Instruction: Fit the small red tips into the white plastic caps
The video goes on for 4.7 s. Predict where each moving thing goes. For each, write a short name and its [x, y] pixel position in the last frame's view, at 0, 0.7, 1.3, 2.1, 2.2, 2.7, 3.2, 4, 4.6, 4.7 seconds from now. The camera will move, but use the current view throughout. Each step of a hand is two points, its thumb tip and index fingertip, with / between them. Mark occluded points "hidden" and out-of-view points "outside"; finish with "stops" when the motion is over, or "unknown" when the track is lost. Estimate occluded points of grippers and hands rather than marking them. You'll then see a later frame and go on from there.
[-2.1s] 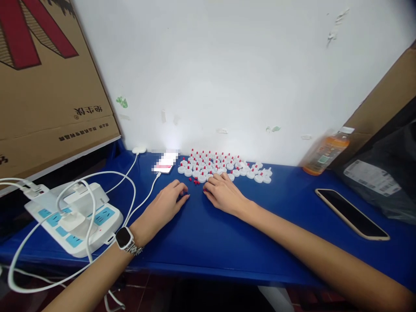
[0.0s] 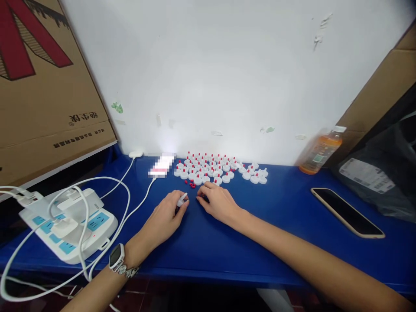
white plastic cap: [182, 200] [214, 192] [213, 194] [211, 193] [211, 196] [214, 184] hidden hidden hidden hidden
white plastic cap: hidden hidden hidden hidden hidden hidden [244, 168] [217, 193] [201, 198] [204, 193]
small red tip: [198, 196] [215, 183] [214, 186] [217, 186] [218, 191] [216, 178] hidden hidden hidden hidden
left hand: [188, 201]/[186, 204] [221, 194]/[219, 195] [218, 197]/[216, 197] [218, 196]/[213, 179] [219, 199]/[214, 183] [213, 194]/[211, 195] [221, 183]/[219, 190] [220, 198]/[219, 191] [203, 200]/[202, 201] [208, 197]/[206, 199]
right hand: [199, 197]/[199, 197] [215, 181]/[218, 182] [213, 184]/[221, 187] [215, 185]/[221, 187] [216, 189]/[220, 190] [220, 185]/[214, 181] [247, 158]/[245, 159] [221, 185]/[218, 187] [213, 191]/[211, 193] [214, 185]/[214, 187]

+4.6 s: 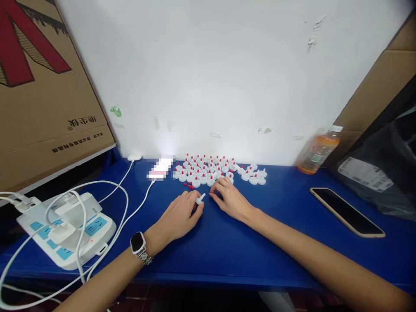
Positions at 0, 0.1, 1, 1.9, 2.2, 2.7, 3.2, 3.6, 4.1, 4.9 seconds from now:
white plastic cap: [200, 200] [203, 195] [210, 200] [216, 187] [218, 187] [222, 186] hidden hidden hidden hidden
white plastic cap: hidden hidden hidden hidden hidden [261, 180] [207, 204] [188, 202] [194, 202] [212, 197]
small red tip: [211, 193] [212, 188] [210, 191] [217, 181] [218, 181] [221, 181] hidden hidden hidden hidden
small red tip: hidden hidden hidden hidden hidden hidden hidden [191, 188] [208, 190] [214, 189]
left hand: [202, 203]/[201, 204] [207, 199]/[205, 201] [214, 203]/[213, 204] [209, 205]/[208, 198] [234, 198]/[234, 199] [264, 200]/[261, 203] [215, 208]/[213, 207] [192, 202]/[190, 205] [200, 203]/[197, 207] [216, 199]/[215, 200]
right hand: [212, 193]/[210, 195] [213, 188]/[213, 190] [211, 189]/[213, 195] [218, 185]/[214, 178] [253, 180]/[251, 179] [267, 179]/[265, 180] [219, 197]/[217, 198] [192, 188]/[195, 187] [209, 191]/[211, 192] [215, 186]/[218, 194]

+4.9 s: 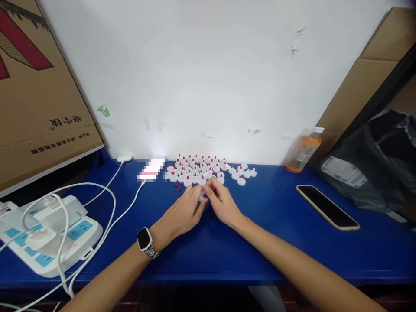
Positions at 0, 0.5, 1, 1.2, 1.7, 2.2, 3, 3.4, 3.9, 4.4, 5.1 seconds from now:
white plastic cap: [202, 197] [194, 202] [196, 189] [194, 193] [198, 188] [198, 188] hidden hidden hidden hidden hidden
white plastic cap: hidden hidden hidden hidden hidden [248, 173] [170, 201] [174, 204] [201, 203] stops
small red tip: [204, 189] [200, 186] [196, 183] [197, 183] [198, 183] [198, 183] hidden hidden hidden hidden hidden
small red tip: hidden hidden hidden hidden hidden hidden [178, 192] [188, 186] [205, 193] [201, 198] [204, 201]
left hand: [206, 199]/[205, 200] [196, 204]/[196, 203] [190, 208]/[190, 198] [189, 210]/[191, 210] [223, 199]/[218, 204] [247, 195]/[245, 192] [175, 202]/[179, 195] [181, 203]/[182, 201] [206, 207]/[206, 195] [204, 210]/[203, 195] [210, 212]/[207, 194]
right hand: [205, 186]/[208, 194] [191, 189]/[197, 201] [195, 185]/[195, 189] [193, 189]/[191, 192] [237, 177]/[234, 177] [251, 168]/[249, 170] [180, 191]/[181, 188] [189, 188]/[186, 188] [205, 192]/[207, 196] [200, 198]/[203, 202] [206, 201]/[208, 203]

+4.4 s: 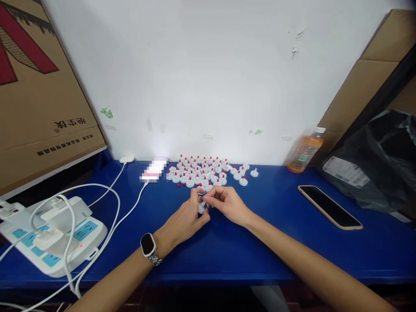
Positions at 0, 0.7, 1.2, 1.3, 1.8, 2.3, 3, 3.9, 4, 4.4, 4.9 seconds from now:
white plastic cap: [202, 207] [204, 207] [214, 200] [217, 195] [221, 193] [225, 184] hidden hidden hidden hidden hidden
white plastic cap: [254, 173] [254, 173] [254, 173] [254, 173] [254, 173] [254, 173] [257, 175] [195, 203] [194, 203] [201, 188] [210, 194]
small red tip: [204, 198] [208, 202] [214, 192] [216, 188] [221, 186] hidden hidden hidden hidden hidden hidden
small red tip: hidden hidden hidden hidden hidden hidden hidden [198, 185] [198, 185] [207, 178] [215, 186]
left hand: [207, 211]/[206, 195] [213, 212]/[210, 194] [208, 208]/[205, 197] [201, 196]/[197, 189] [209, 193]/[209, 195] [216, 191]/[215, 191] [243, 201]/[239, 201] [200, 207]/[202, 203] [199, 206]/[200, 203] [206, 191]/[206, 190] [214, 199]/[216, 192]
right hand: [203, 199]/[206, 202] [209, 201]/[211, 204] [212, 192]/[214, 197] [216, 190]/[217, 194] [221, 190]/[220, 193] [230, 185]/[227, 178] [260, 173]/[259, 173] [199, 185]/[199, 183] [198, 185]/[200, 184] [208, 179]/[207, 179] [214, 187]/[217, 188]

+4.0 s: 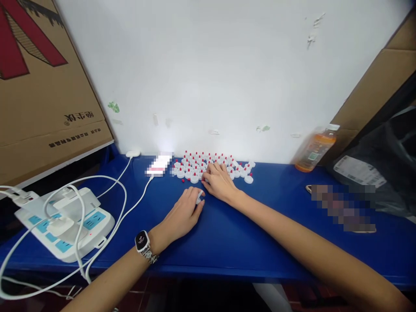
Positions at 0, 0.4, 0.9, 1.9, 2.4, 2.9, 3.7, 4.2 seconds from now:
white plastic cap: [199, 198] [206, 184] [215, 190] [222, 186] hidden hidden hidden hidden
white plastic cap: hidden hidden hidden hidden [253, 166] [252, 163] [183, 193] [184, 192]
small red tip: [202, 180] [212, 174] [220, 182] [222, 179] hidden hidden hidden hidden
left hand: [203, 201]/[205, 198] [211, 186]/[211, 186] [219, 195]/[220, 188] [213, 193]/[209, 192] [244, 187]/[238, 192] [250, 188]/[244, 194] [188, 194]/[188, 196] [189, 193]/[190, 195]
right hand: [203, 180]/[204, 179] [213, 175]/[212, 175] [219, 182]/[222, 184] [224, 184]/[220, 183] [257, 166]/[255, 166] [255, 160]/[252, 161] [193, 180]/[191, 179] [193, 176]/[192, 177]

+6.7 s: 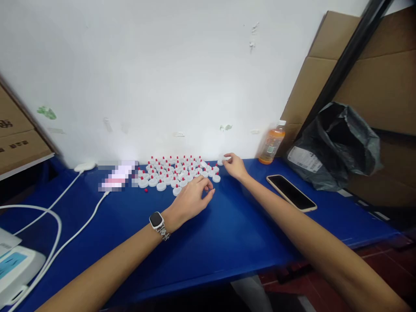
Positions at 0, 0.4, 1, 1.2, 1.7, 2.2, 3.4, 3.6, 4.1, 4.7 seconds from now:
white plastic cap: [220, 162] [218, 160] [152, 213] [137, 214] [149, 212] [162, 209] [168, 195] [171, 192] stops
small red tip: [146, 191] [146, 191] [146, 191] [144, 199] [152, 197] [163, 199] [167, 191] [167, 189] hidden hidden
left hand: [213, 190]/[213, 192] [216, 192]/[218, 193] [157, 211]/[160, 213] [143, 213]/[145, 210] [153, 213]/[157, 205] [166, 214]/[167, 192] [162, 212]/[157, 186] [172, 203]/[168, 177] [165, 191]/[169, 187] [169, 187]/[169, 189]
right hand: [224, 161]/[223, 157] [221, 158]/[219, 158] [158, 195]/[158, 198] [141, 195]/[145, 191] [150, 196]/[150, 198] [159, 200]/[161, 202] [168, 194]/[166, 178] [171, 194]/[174, 170] [176, 192]/[176, 173] [181, 177]/[182, 174]

